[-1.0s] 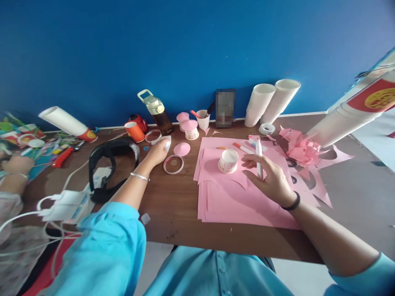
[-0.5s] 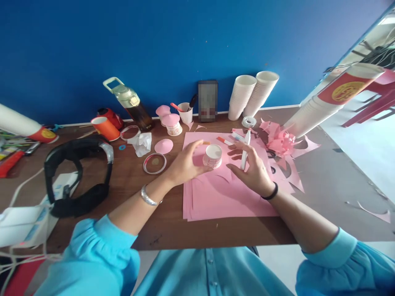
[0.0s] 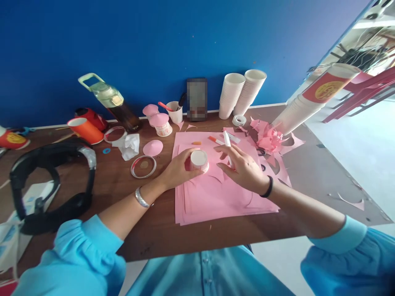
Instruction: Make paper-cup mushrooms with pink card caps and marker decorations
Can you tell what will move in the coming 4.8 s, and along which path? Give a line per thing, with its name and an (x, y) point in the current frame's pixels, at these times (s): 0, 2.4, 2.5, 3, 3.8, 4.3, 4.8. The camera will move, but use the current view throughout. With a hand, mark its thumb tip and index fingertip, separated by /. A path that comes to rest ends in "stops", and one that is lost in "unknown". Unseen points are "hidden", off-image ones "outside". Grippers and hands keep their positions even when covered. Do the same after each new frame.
white marker pen: (228, 146) hidden (214, 152) stops
clear liquid glue tube: (234, 138) (234, 138) (233, 137) (229, 135) (202, 141) (206, 148) (206, 150)
left hand: (204, 171)/(201, 152) (150, 127)/(148, 124) (174, 134)/(173, 129) (188, 146)/(186, 138) (204, 142)/(202, 140) (214, 151)/(207, 151) (213, 150)/(207, 151)
right hand: (221, 163)/(215, 151) (184, 128)/(180, 131) (203, 125)/(199, 128) (229, 136)/(233, 137) (212, 150)/(210, 145) (217, 147)/(213, 164) (218, 152)/(215, 170)

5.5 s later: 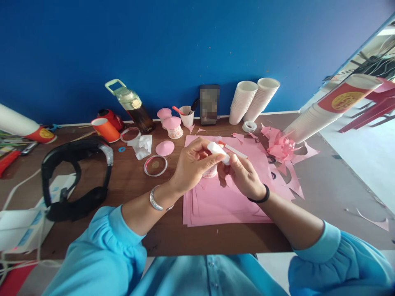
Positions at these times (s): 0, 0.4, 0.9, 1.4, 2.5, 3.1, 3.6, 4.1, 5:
clear liquid glue tube: (218, 153) (218, 153) (218, 151) (243, 148) (226, 156) (224, 158) (223, 160) (225, 156) (227, 169)
left hand: (226, 154)/(221, 152) (224, 154)/(218, 155) (225, 153)/(219, 153) (216, 160)/(206, 134) (221, 184)/(214, 164) (219, 181)/(212, 164) stops
right hand: (231, 156)/(220, 168) (230, 156)/(221, 172) (228, 164)/(219, 160) (248, 147)/(245, 145) (223, 158)/(225, 154) (221, 161)/(224, 158) (221, 162)/(224, 159) (223, 158)/(226, 156) (223, 171)/(223, 166)

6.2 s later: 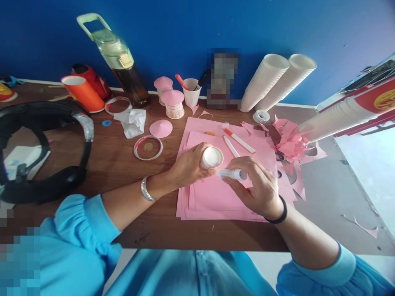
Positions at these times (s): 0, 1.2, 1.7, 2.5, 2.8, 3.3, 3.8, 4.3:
short decorated paper cup: (212, 158) (214, 160) (215, 160) (213, 167) stops
clear liquid glue tube: (232, 173) (230, 176) (230, 176) (230, 158) (216, 159) (225, 140) (220, 145) (232, 140)
left hand: (214, 170)/(212, 153) (212, 170)/(214, 155) (212, 171)/(214, 156) (216, 179)/(220, 159) (212, 178)/(217, 168) (211, 178)/(215, 165) (213, 177)/(219, 164) (212, 180)/(219, 161)
right hand: (227, 175)/(229, 170) (222, 180)/(226, 172) (223, 180)/(226, 172) (225, 163)/(224, 152) (214, 161)/(208, 154) (219, 144)/(220, 135) (213, 150)/(214, 146) (225, 140)/(233, 139)

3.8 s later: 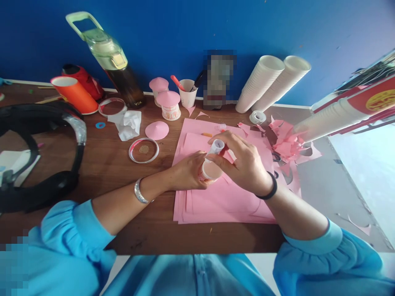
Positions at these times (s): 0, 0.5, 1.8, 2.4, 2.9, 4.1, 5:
clear liquid glue tube: (216, 148) (228, 142) (211, 151) (210, 149) (208, 158) (223, 175) (218, 197)
left hand: (210, 179)/(216, 166) (209, 182)/(216, 163) (211, 180)/(217, 168) (210, 180)/(216, 169) (211, 180)/(211, 172) (214, 183)/(216, 176) (213, 182)/(215, 163)
right hand: (209, 153)/(210, 149) (222, 142)/(230, 141) (205, 154)/(207, 150) (206, 152)/(207, 149) (203, 159)/(204, 155) (215, 179)/(216, 173) (224, 207)/(214, 211)

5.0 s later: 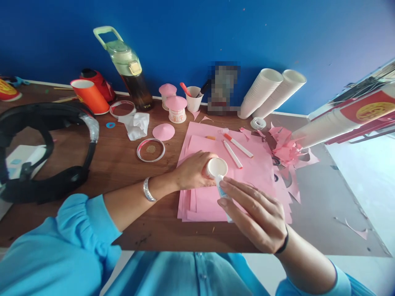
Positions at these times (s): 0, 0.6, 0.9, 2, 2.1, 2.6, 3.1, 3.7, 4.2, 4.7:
short decorated paper cup: (216, 169) (216, 167) (215, 167) (214, 168) (213, 168) (214, 168) (214, 168) (214, 170) (211, 162) (213, 163)
clear liquid glue tube: (223, 194) (227, 191) (226, 190) (245, 163) (248, 161) (248, 161) (242, 159) (247, 156) (242, 176) (232, 182)
left hand: (217, 182)/(219, 165) (216, 180)/(216, 164) (215, 180)/(216, 163) (219, 182)/(215, 163) (219, 182)/(216, 163) (219, 182)/(216, 164) (218, 182)/(216, 163) (215, 181)/(225, 158) (218, 176)/(214, 156) (213, 173)/(215, 157)
right hand: (229, 203)/(220, 206) (225, 196)/(220, 191) (224, 193)/(220, 185) (241, 164)/(243, 158) (244, 163)/(247, 157) (244, 163)/(247, 156) (241, 160)/(244, 154) (257, 150)/(249, 150) (234, 176)/(241, 172) (224, 183)/(227, 181)

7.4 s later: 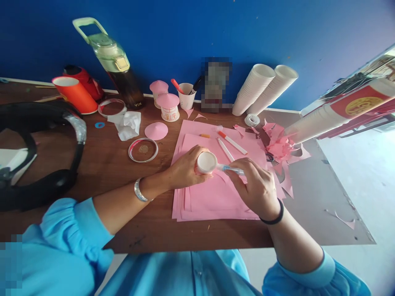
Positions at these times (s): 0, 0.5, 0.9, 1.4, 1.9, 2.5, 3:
short decorated paper cup: (206, 163) (197, 159) (199, 169) stops
clear liquid glue tube: (230, 169) (230, 149) (211, 163) (211, 160) (210, 160) (212, 163) (213, 163)
left hand: (209, 173)/(210, 158) (212, 179)/(205, 130) (221, 175)/(222, 160) (216, 165)/(211, 155) (217, 164)/(214, 158) (218, 166)/(213, 160) (223, 168)/(213, 165)
right hand: (230, 169)/(230, 167) (237, 151)/(234, 148) (227, 167)/(215, 171) (223, 177)/(219, 167) (229, 175)/(221, 167) (227, 171)/(213, 165) (219, 173)/(222, 159)

